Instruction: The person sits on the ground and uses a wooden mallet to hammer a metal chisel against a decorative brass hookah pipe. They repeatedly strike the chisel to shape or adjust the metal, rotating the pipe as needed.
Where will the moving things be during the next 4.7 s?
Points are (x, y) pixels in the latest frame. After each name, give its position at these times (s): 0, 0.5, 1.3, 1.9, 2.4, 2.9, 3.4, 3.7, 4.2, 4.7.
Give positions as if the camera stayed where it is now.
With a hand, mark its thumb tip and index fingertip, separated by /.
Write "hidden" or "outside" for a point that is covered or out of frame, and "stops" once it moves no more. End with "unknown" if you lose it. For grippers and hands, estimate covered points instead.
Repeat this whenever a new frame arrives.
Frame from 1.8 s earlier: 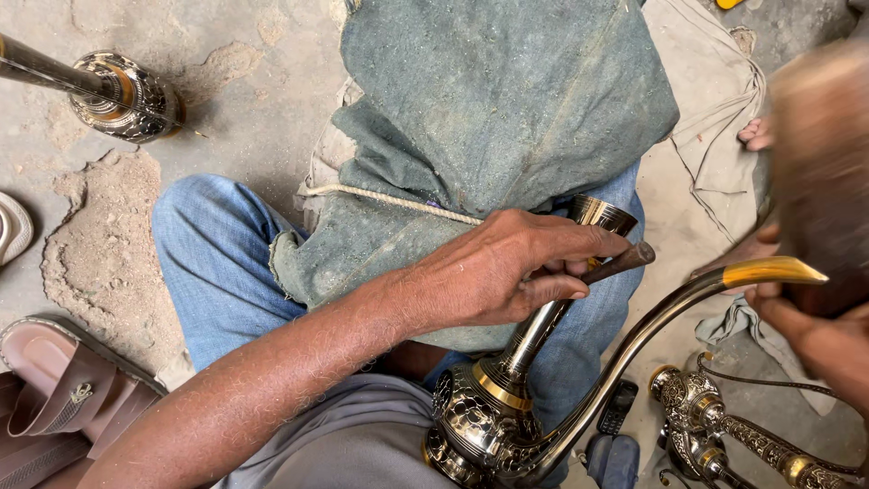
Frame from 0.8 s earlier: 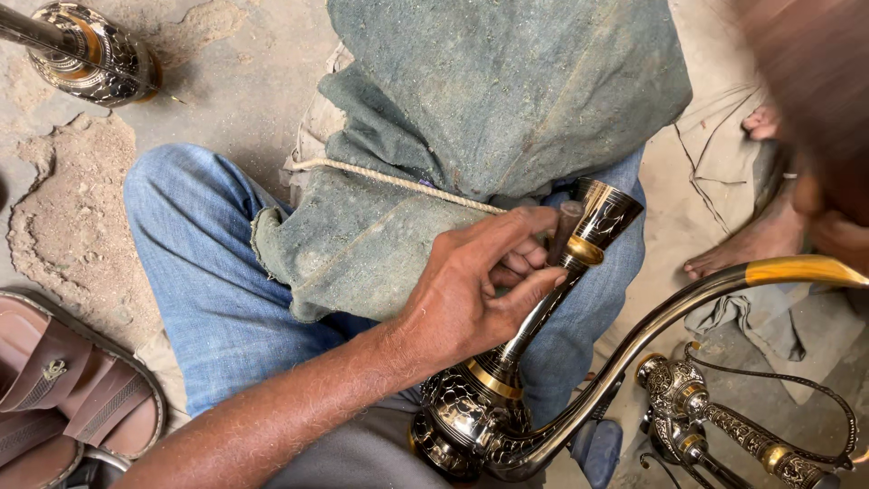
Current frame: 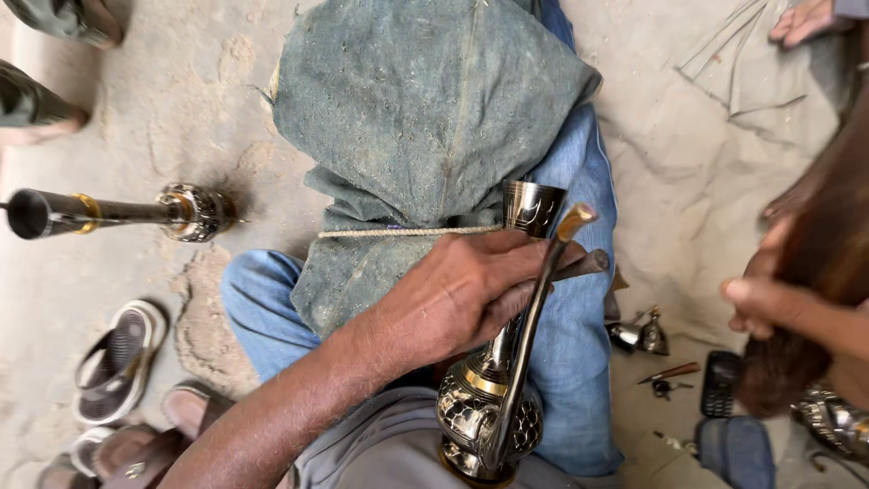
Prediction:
wooden mallet: (817, 272) (695, 301) (648, 378) (601, 213) (494, 143) (515, 97) (661, 105) (754, 273) (693, 306) (639, 370)
metal chisel: (576, 268) (558, 281) (534, 303) (487, 253) (478, 261) (451, 254) (477, 258) (546, 274) (551, 291) (543, 317)
left hand: (528, 291)/(572, 253) (515, 297)/(576, 265) (510, 301)/(539, 299) (484, 293)/(493, 237) (480, 300)/(478, 260) (469, 293)/(450, 243) (488, 292)/(484, 249) (525, 303)/(543, 261) (519, 311)/(557, 277) (515, 324)/(561, 311)
right hand: (732, 285)/(763, 265) (679, 374)/(694, 349) (688, 391)/(689, 381) (696, 283)/(677, 237) (630, 198)/(601, 169) (650, 195)/(593, 144) (681, 171)/(686, 160) (676, 275)/(702, 262) (670, 379)/(684, 349) (660, 397)/(676, 392)

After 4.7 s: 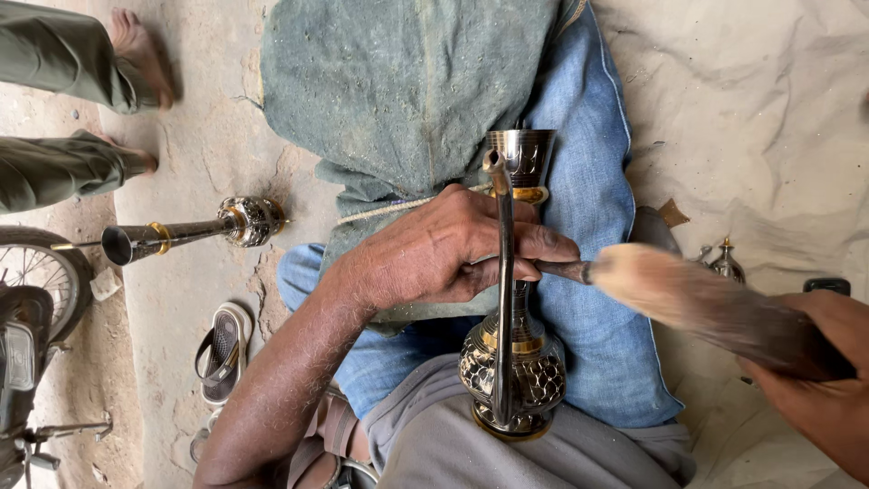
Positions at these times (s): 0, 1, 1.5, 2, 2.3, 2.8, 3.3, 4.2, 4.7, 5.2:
wooden mallet: (720, 312) (625, 52) (493, 137) (473, 102) (567, 126) (821, 155) (707, 258) (728, 323) (837, 287) (747, 235)
metal chisel: (563, 270) (490, 231) (471, 234) (461, 239) (462, 236) (539, 233) (560, 251) (554, 279) (494, 230) (517, 236)
left hand: (536, 281)/(581, 261) (497, 268)/(498, 220) (494, 265)/(485, 244) (489, 267)/(469, 237) (489, 261)/(469, 227) (525, 276)/(542, 219) (529, 279)/(555, 233) (529, 291)/(566, 270) (494, 266)/(507, 227) (501, 274)/(511, 237)
right hand: (748, 340)/(769, 332) (640, 178)/(630, 129) (637, 164)/(618, 145) (602, 146)/(602, 114) (696, 158)/(652, 114) (741, 248)/(746, 218) (747, 312)/(768, 306) (754, 367)/(766, 354) (758, 324)/(776, 306) (774, 289)/(781, 247)

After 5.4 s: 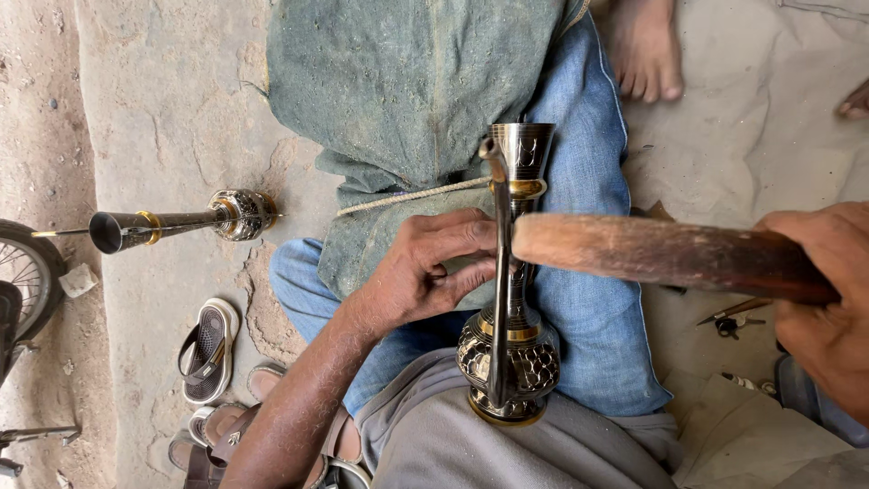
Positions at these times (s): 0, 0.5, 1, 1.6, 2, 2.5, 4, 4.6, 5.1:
wooden mallet: (672, 253) (794, 178) (550, 102) (445, 215) (422, 109) (602, 42) (783, 93) (729, 193) (713, 232)
metal chisel: (499, 229) (464, 222) (505, 233) (486, 259) (477, 247) (470, 242) (507, 226) (535, 229) (534, 248)
left hand: (504, 268)/(516, 239) (479, 251)/(472, 220) (510, 267)/(503, 219) (500, 282)/(496, 246) (496, 275)/(484, 244) (492, 273)/(469, 235) (522, 264)/(505, 238) (520, 269)/(526, 224) (511, 286)/(525, 267)
right hand: (755, 286)/(761, 246) (741, 282)/(747, 250) (657, 162)/(647, 119) (594, 165)/(548, 133) (597, 142)/(566, 119) (621, 144)/(573, 116) (742, 217)/(774, 183) (759, 272)/(793, 258) (751, 283)/(775, 270)

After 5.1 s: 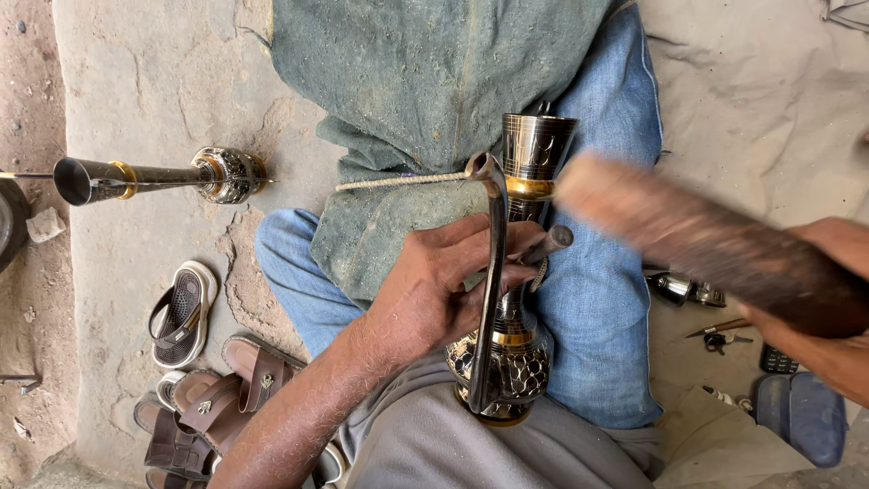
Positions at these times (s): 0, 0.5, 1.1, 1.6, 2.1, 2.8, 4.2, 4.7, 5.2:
wooden mallet: (713, 244) (843, 234) (809, 374) (754, 176) (694, 215) (691, 213) (743, 131) (859, 72) (732, 179)
metal chisel: (543, 247) (555, 263) (524, 233) (532, 234) (530, 238) (512, 229) (531, 184) (548, 203) (551, 202)
left hand: (514, 284)/(532, 266) (533, 289)/(558, 248) (520, 271)/(523, 232) (524, 268)/(528, 211) (523, 275)/(521, 229) (522, 270)/(501, 238) (528, 233)/(530, 174) (532, 239)/(538, 185) (534, 249)/(538, 198)
right hand: (743, 300)/(768, 289) (756, 318)/(767, 310) (783, 296)/(803, 309) (771, 258)/(790, 260) (769, 248)/(788, 240) (763, 234)/(780, 210) (796, 218)/(815, 201) (797, 220)/(816, 201) (792, 232)/(815, 211)

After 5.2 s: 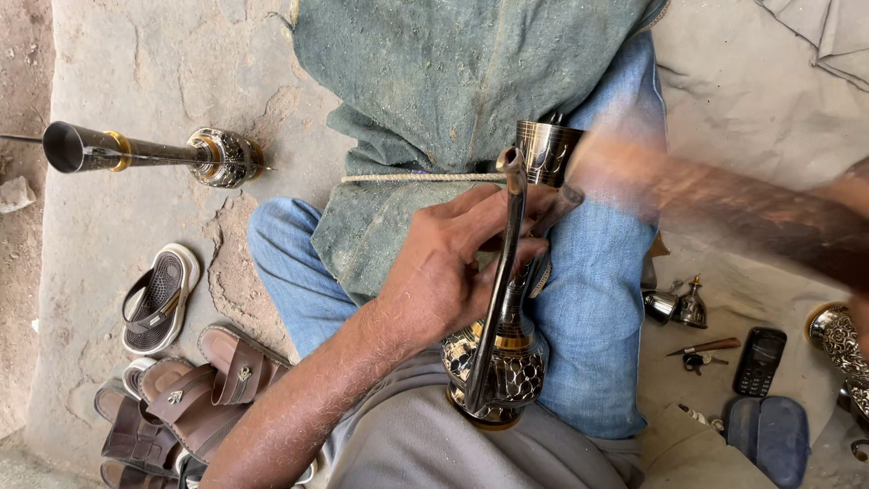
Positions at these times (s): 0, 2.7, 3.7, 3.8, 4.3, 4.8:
metal chisel: (557, 211) hidden (548, 229) (543, 233) (468, 229) (477, 260)
engraved brass ewer with spout: (513, 285) (606, 365) (457, 325) (468, 311) (493, 322) (523, 252)
left hand: (536, 256)/(545, 206) (522, 219)/(535, 194) (507, 251)/(522, 217) (503, 253)/(517, 222) (461, 247)/(473, 213) (515, 257)/(533, 241)
right hand: (772, 262)/(794, 244) (718, 402)/(690, 383) (580, 342)/(554, 328) (553, 336)/(530, 327) (528, 339)/(518, 301) (549, 254)/(531, 214)

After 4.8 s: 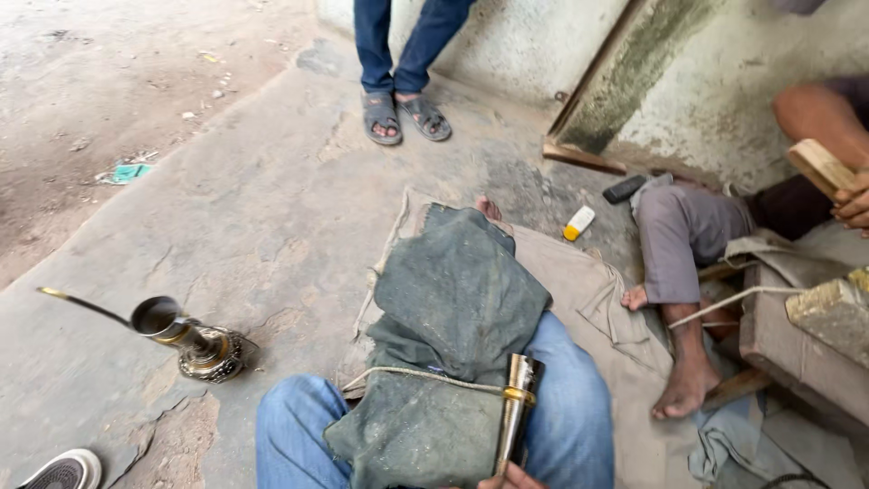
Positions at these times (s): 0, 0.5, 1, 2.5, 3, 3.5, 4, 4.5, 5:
wooden mallet: hidden hidden hidden outside (675, 486) (593, 405) (610, 433) (649, 485) outside
metal chisel: (457, 455) (466, 485) outside (500, 379) (488, 446) (487, 441) (519, 445) (543, 456) (541, 463)
engraved brass ewer with spout: (512, 428) (520, 410) (497, 476) (493, 474) (489, 483) (489, 479) (494, 472) stops
left hand: (461, 477)/(475, 462) (472, 459)/(481, 444) outside (503, 408)/(510, 382) (498, 479)/(487, 438) (500, 478)/(487, 430) (520, 480)/(518, 435) outside/(543, 442) outside/(538, 451)
right hand: (499, 463)/(478, 430) (511, 421)/(481, 387) outside outside outside outside/(627, 456) outside outside outside

